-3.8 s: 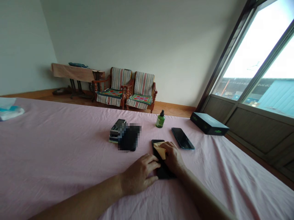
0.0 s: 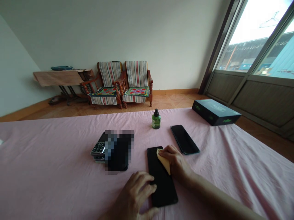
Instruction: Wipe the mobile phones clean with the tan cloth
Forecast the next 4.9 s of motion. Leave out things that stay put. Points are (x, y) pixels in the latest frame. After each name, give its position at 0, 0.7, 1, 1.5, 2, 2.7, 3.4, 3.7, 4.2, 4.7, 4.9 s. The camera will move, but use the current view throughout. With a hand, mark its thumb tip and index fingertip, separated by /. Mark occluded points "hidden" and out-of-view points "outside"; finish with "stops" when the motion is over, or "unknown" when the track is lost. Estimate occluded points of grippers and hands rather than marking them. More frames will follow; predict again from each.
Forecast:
tan cleaning cloth: (164, 161) (156, 154) (151, 158) (155, 180) (161, 211) (163, 218) (167, 202) (160, 165) (177, 146) (159, 163) (167, 152)
left hand: (153, 209)/(158, 190) (154, 215)/(157, 194) (153, 215)/(156, 194) (154, 213)/(154, 187) (149, 207)/(155, 175) (151, 211)/(156, 176) (156, 215)/(155, 176) (155, 215)/(155, 176) (155, 215)/(155, 175) (151, 216)/(156, 183) (152, 214)/(156, 183)
right hand: (163, 157)/(156, 156) (157, 150)/(149, 148) (151, 153)/(144, 155) (153, 177)/(147, 177) (157, 209)/(149, 208) outside/(152, 215) (166, 195)/(156, 198) (160, 160)/(152, 161) (177, 145)/(171, 140) (165, 159)/(152, 158) (172, 151)/(160, 148)

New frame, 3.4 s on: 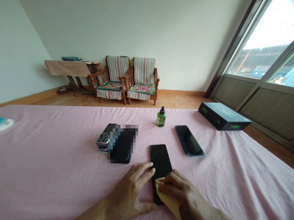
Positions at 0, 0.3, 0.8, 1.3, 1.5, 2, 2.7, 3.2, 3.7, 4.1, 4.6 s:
tan cleaning cloth: (168, 199) (163, 162) (181, 145) (162, 160) (170, 150) (149, 153) (167, 149) (176, 163) (176, 167) (171, 170) (174, 159)
smartphone with silver back and two round cameras: (162, 170) (163, 174) (163, 172) (163, 173) (163, 173) (164, 176) (163, 172) (161, 163) (160, 163) (156, 160) (149, 154)
left hand: (156, 210)/(157, 172) (154, 210)/(158, 172) (155, 210)/(157, 171) (151, 210)/(158, 179) (151, 209)/(158, 179) (155, 213)/(159, 180) (158, 210)/(159, 181) (148, 186)/(158, 177) (155, 192)/(165, 187) (155, 189)/(159, 179) (142, 175)/(146, 172)
right hand: (168, 192)/(157, 193) (163, 157)/(154, 157) (182, 144)/(176, 138) (168, 157)/(155, 154) (175, 150)/(164, 145) (154, 149)/(148, 152) (174, 150)/(165, 149) (170, 161)/(166, 160) (167, 163)/(165, 161) (161, 164)/(160, 166) (168, 152)/(163, 150)

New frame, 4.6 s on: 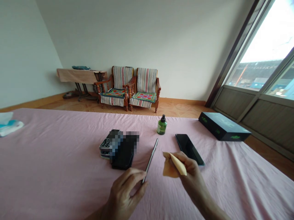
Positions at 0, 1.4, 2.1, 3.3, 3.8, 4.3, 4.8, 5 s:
tan cleaning cloth: (174, 166) (165, 151) (162, 149) (155, 181) (162, 150) (161, 172) (164, 146) (162, 155)
left hand: (143, 181)/(147, 178) (146, 186)/(152, 181) (143, 182)/(147, 179) (144, 183)/(147, 174) (143, 183)/(149, 179) (143, 183)/(149, 182) (144, 184)/(149, 179) (145, 184)/(150, 179)
right hand: (168, 158)/(164, 157) (171, 149)/(160, 141) (166, 148)/(156, 140) (163, 179)/(149, 163) (167, 149)/(157, 140) (167, 173)/(152, 156) (169, 148)/(159, 142) (169, 157)/(155, 144)

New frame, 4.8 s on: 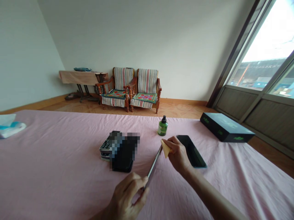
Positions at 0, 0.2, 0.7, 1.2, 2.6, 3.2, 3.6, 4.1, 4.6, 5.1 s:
tan cleaning cloth: (165, 148) (163, 157) (154, 196) (169, 161) (167, 155) (170, 158) (169, 155) (168, 157) (169, 155) (170, 155)
smartphone with silver back and two round cameras: (154, 164) (154, 165) (157, 163) (148, 164) (143, 159) (148, 159) stops
left hand: (144, 188)/(150, 183) (145, 187)/(150, 182) (145, 188)/(147, 177) (137, 176)/(146, 170) (130, 164)/(135, 161) (133, 167)/(144, 156) (134, 169)/(146, 156) (135, 169)/(146, 156) stops
right hand: (170, 150)/(160, 143) (170, 159)/(156, 146) (162, 199)/(145, 176) (177, 169)/(164, 148) (171, 154)/(162, 147) (167, 156)/(168, 165) (169, 153)/(163, 146) (171, 155)/(164, 144) (170, 154)/(162, 150) (172, 153)/(166, 145)

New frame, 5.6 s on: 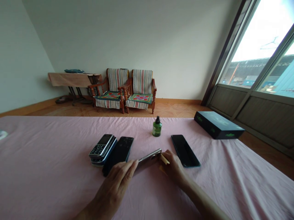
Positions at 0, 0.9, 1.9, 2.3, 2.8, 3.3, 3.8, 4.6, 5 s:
tan cleaning cloth: (164, 162) (177, 170) (172, 167) (171, 168) (173, 165) (172, 165) (165, 164) (161, 158) (156, 169)
smartphone with silver back and two round cameras: (144, 163) (145, 171) (147, 177) (147, 180) (144, 177) (144, 176) (143, 172) (145, 174) (146, 173)
left hand: (124, 178)/(137, 164) (128, 187)/(142, 168) (138, 198)/(146, 174) (142, 214)/(149, 184) (142, 202)/(151, 194) (139, 206)/(151, 197) (132, 186)/(140, 178) (140, 201)/(143, 190) (141, 201)/(143, 186)
right hand: (162, 161)/(161, 166) (167, 162)/(170, 160) (165, 154)/(165, 162) (163, 158)/(163, 163) (165, 157)/(165, 161) (165, 156)/(165, 162) (162, 155)/(161, 159) (160, 154)/(154, 147) (160, 167)/(148, 154)

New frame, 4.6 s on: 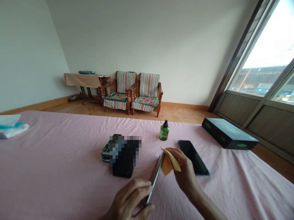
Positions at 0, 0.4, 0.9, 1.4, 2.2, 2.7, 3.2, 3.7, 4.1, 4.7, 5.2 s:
tan cleaning cloth: (170, 162) (165, 172) (165, 173) (162, 177) (166, 175) (161, 179) (166, 175) (162, 189) (154, 189) (155, 190) (150, 185)
smartphone with silver back and two round cameras: (155, 176) (155, 175) (154, 173) (154, 172) (154, 173) (156, 166) (151, 166) (146, 164) (147, 162) (148, 163) (152, 165)
left hand: (150, 203)/(153, 192) (151, 202)/(154, 188) (145, 191)/(151, 185) (145, 190)/(149, 185) (142, 189)/(147, 187) (139, 184)/(141, 190) (136, 181)/(142, 177) (134, 177)/(140, 171) (138, 176)/(143, 173) (141, 180)/(147, 175) (140, 187)/(143, 173)
right hand: (168, 157)/(162, 151) (169, 171)/(157, 156) (167, 170)/(157, 159) (165, 171)/(155, 159) (168, 171)/(159, 159) (163, 175)/(154, 162) (164, 171)/(158, 162) (160, 179)/(153, 171) (159, 191)/(148, 176) (158, 190)/(148, 176) (150, 195)/(142, 182)

